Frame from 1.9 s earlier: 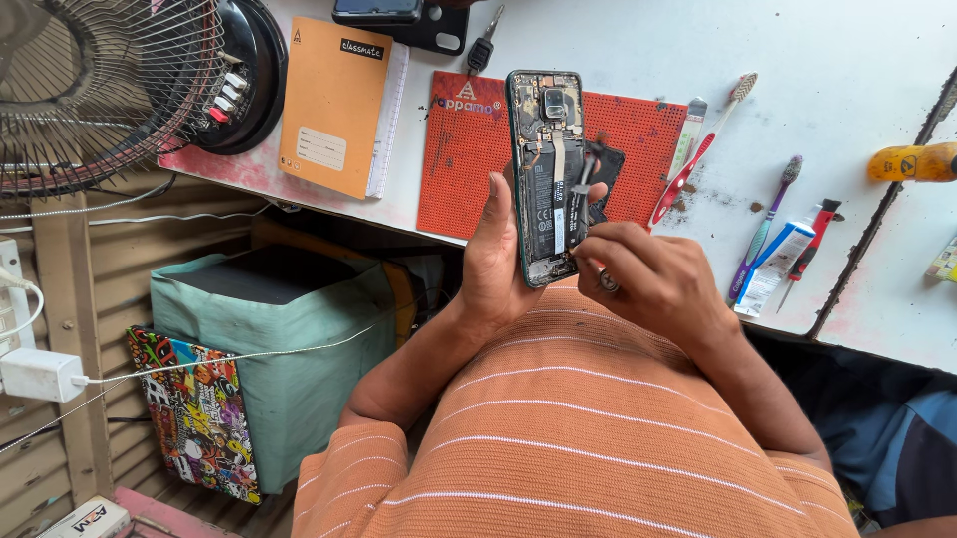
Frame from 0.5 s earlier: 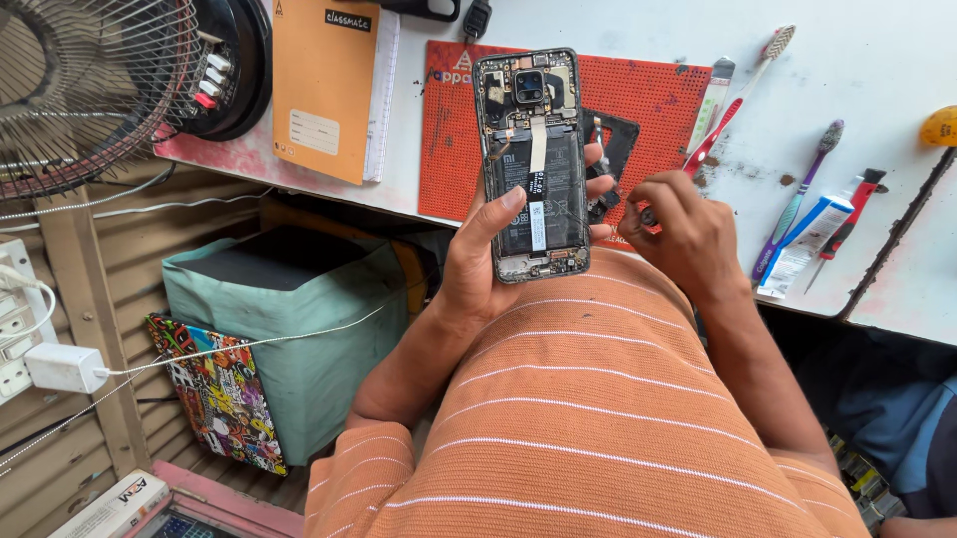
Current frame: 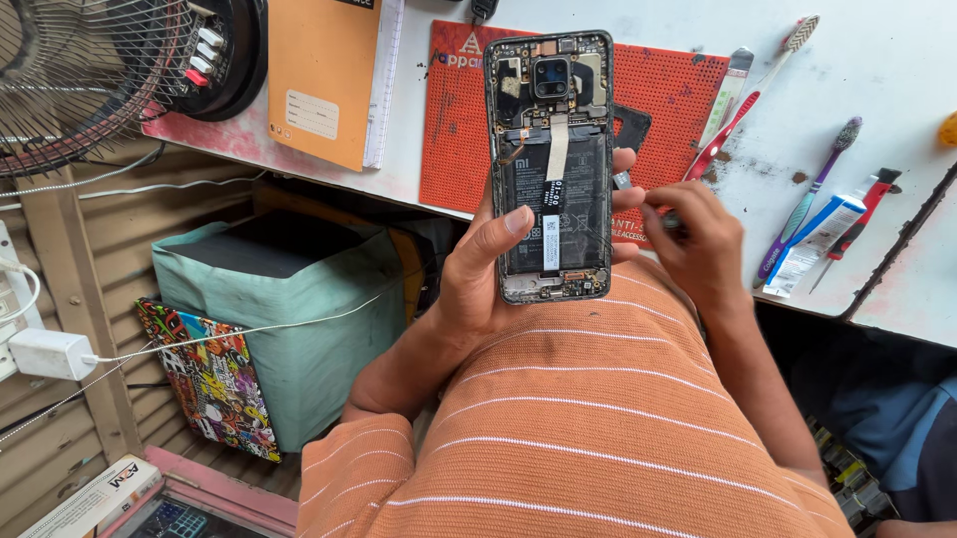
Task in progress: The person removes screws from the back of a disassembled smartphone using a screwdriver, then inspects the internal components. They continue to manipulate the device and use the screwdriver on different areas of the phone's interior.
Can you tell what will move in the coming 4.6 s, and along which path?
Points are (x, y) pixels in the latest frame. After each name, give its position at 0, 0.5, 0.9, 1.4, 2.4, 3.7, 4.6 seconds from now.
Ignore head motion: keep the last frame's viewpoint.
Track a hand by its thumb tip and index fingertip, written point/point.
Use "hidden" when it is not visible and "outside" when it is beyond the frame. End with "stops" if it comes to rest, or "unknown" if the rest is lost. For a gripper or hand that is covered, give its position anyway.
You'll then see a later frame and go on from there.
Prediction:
opened smartphone with exposed battery: (552, 167) (562, 163) (563, 141) (578, 154) stops
black precision screwdriver with silver cap: (667, 223) (700, 231) (807, 341) (722, 371) (701, 368) (698, 371) (733, 198)
left hand: (524, 211)/(585, 142) (545, 243)/(574, 124) (558, 291)/(563, 130) (568, 298)/(568, 147) (566, 298)/(570, 152) (556, 303)/(567, 156) (569, 296)/(572, 138)
right hand: (646, 207)/(653, 197) (701, 219)/(673, 222) (804, 359)/(765, 310) (680, 385)/(685, 346) (660, 378)/(670, 345) (657, 376)/(669, 346) (716, 181)/(721, 194)

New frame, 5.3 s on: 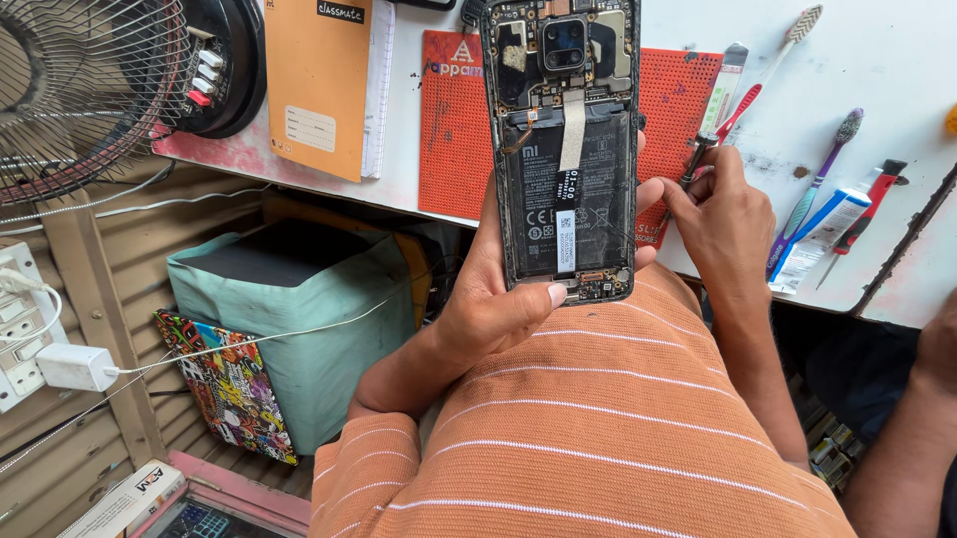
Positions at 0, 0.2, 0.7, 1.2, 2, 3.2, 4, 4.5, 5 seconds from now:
opened smartphone with exposed battery: (565, 152) (568, 154) (570, 156) (566, 154) (583, 222) (600, 246) (590, 259) (475, 361) (477, 386)
black precision screwdriver with silver cap: (683, 179) (656, 176) stops
left hand: (561, 293)/(559, 135) (555, 295)/(559, 132) (556, 299)/(560, 136) (553, 299)/(558, 139) (540, 326)/(565, 189) (556, 344)/(573, 211) (532, 349)/(583, 226) (501, 461)/(479, 346) (503, 489)/(512, 367)
right hand: (662, 183)/(701, 173) (662, 185)/(692, 168) (670, 178)/(695, 176) (674, 181)/(693, 182) (671, 175)/(687, 175) (681, 204)/(696, 187) (689, 264)/(745, 183) (550, 330)/(517, 242) (548, 352)/(500, 259)

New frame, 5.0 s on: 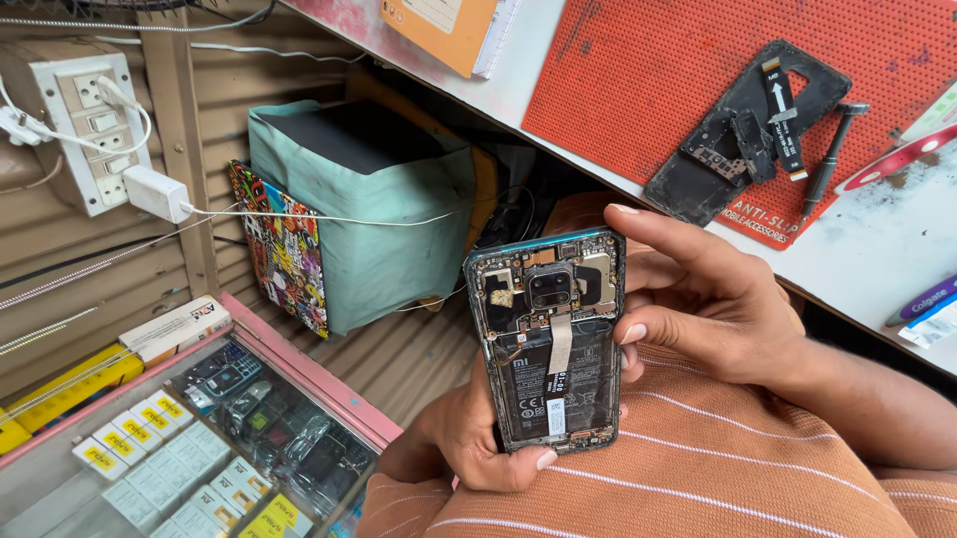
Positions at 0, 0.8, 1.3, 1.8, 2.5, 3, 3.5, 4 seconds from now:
opened smartphone with exposed battery: (549, 341) (553, 357) (549, 366) (556, 358) (576, 353) stops
left hand: (545, 446)/(593, 333) (536, 455)/(583, 343) (529, 465)/(585, 365) (531, 436)/(533, 345) (537, 414)/(542, 342) (538, 405)/(527, 334) (542, 402)/(527, 335) (544, 401)/(541, 332)
right hand: (635, 330)/(618, 214) (635, 353)/(634, 233) (630, 363)/(634, 248) (621, 365)/(644, 271) (607, 359)/(673, 292) stops

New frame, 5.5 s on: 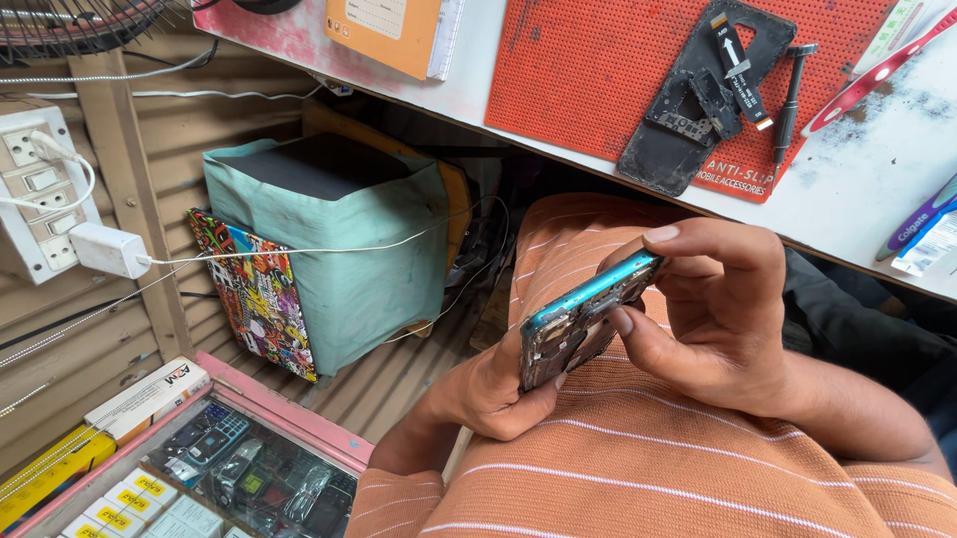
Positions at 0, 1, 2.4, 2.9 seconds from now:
left hand: (553, 388)/(536, 318) (553, 389)/(546, 316) (536, 423)/(590, 309) (531, 428)/(582, 289)
right hand: (617, 316)/(668, 238) (614, 319)/(666, 245) (636, 306)/(653, 214) (636, 300)/(650, 206)

